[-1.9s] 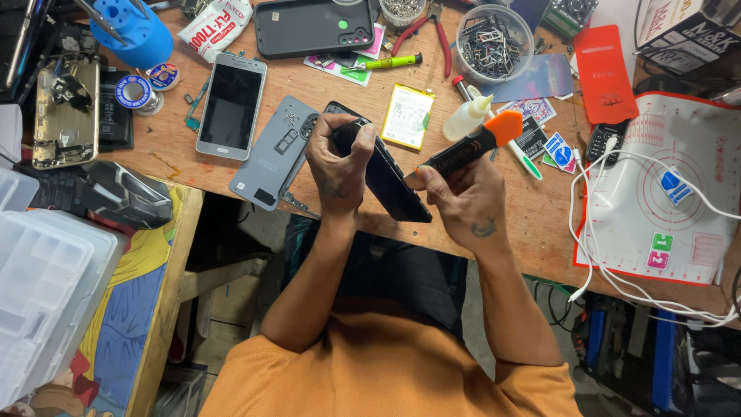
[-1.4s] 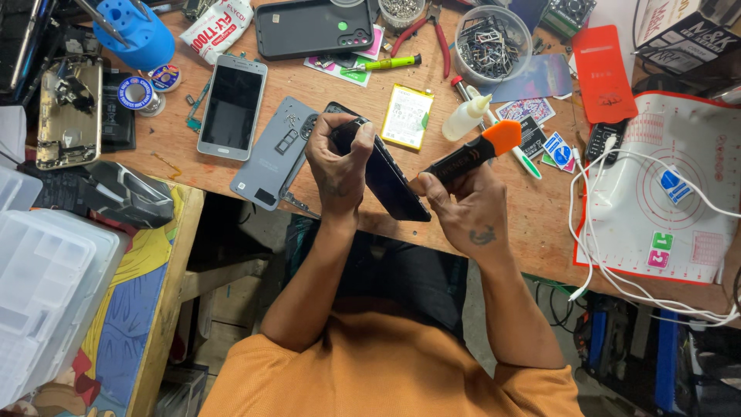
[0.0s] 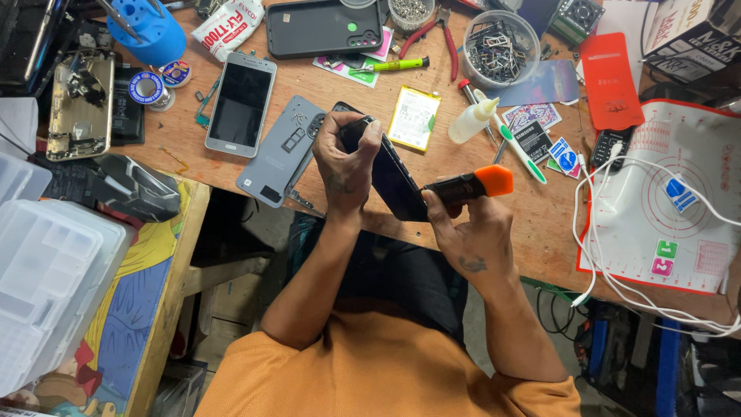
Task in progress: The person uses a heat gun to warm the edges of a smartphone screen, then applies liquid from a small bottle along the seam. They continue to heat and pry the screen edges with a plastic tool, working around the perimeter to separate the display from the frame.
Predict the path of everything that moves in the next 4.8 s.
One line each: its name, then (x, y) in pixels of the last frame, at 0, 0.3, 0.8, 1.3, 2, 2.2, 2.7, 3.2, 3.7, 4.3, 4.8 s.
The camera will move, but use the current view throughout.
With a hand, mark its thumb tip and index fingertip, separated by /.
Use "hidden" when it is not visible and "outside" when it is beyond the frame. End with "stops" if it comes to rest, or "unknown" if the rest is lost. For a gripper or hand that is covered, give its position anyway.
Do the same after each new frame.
orange and black utility knife: (468, 186) (474, 182) (483, 176) (471, 205) (483, 192) (476, 213) (486, 188) (474, 210) (484, 189) (473, 210) (484, 195)
right hand: (427, 197)/(439, 196) (430, 196)/(447, 196) (437, 188)/(444, 192) (427, 207)/(437, 201) (434, 201)/(441, 204) (430, 209)/(443, 206) (441, 193)/(442, 206) (431, 210)/(443, 208) (441, 196)/(440, 207) (430, 209)/(441, 213) (436, 199)/(440, 204)

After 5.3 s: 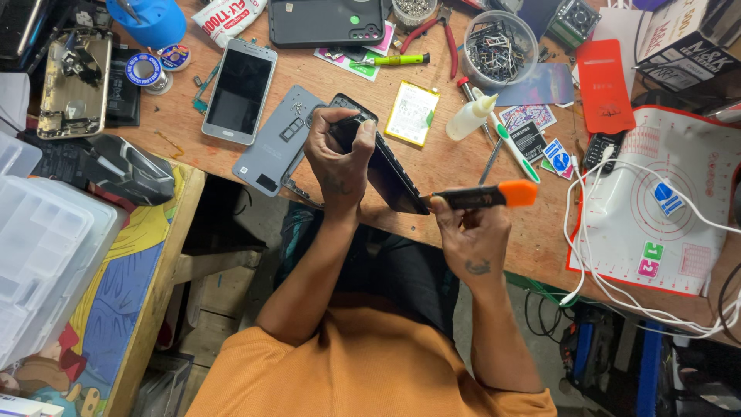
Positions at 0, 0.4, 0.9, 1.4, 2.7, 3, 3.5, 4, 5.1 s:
black smartphone: (384, 170) (385, 169) (384, 169) (384, 169) (369, 132) (367, 133) (372, 133) (364, 132) (329, 114)
orange and black utility knife: (483, 197) (483, 202) (484, 187) (481, 195) (446, 133) (437, 127) (441, 125) (492, 135) (426, 180)
left hand: (369, 125)/(357, 118) (372, 123)/(359, 118) (371, 123)/(357, 117) (372, 122)/(359, 115) (412, 161)/(355, 126) (408, 164)/(355, 128) (408, 164)/(365, 122) (411, 164)/(358, 117) (378, 154)/(306, 104)
right hand: (434, 199)/(437, 202) (435, 201)/(444, 209) (441, 194)/(439, 200) (433, 199)/(440, 199) (419, 162)/(426, 160) (415, 163)/(418, 151) (416, 161)/(419, 157) (452, 153)/(454, 138) (452, 121)/(484, 91)

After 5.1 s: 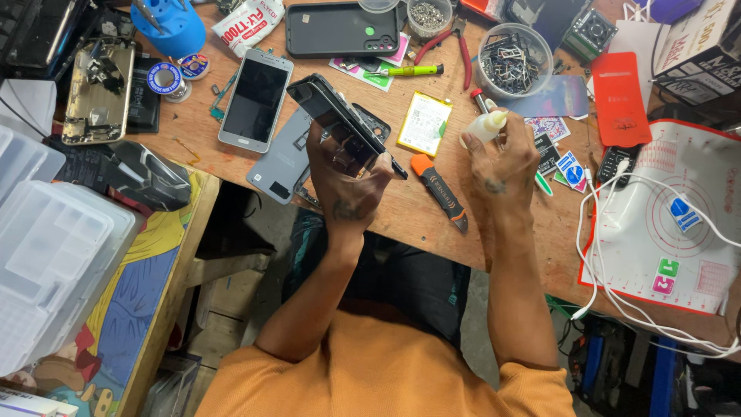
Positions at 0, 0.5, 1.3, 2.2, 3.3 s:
black smartphone: (344, 124) (332, 117) (333, 117) (338, 117) (405, 150)
small translucent squeeze bottle: (484, 129) (458, 203) (453, 211) (484, 165) (476, 141)
left hand: (389, 164)/(322, 114) (392, 154)/(312, 110) (383, 155)/(309, 108) (385, 161)/(316, 109) (424, 203)/(393, 131)
right hand: (462, 134)/(493, 106) (441, 216)/(452, 181) (437, 223)/(443, 189) (467, 178)/(493, 156) (424, 166)/(416, 128)

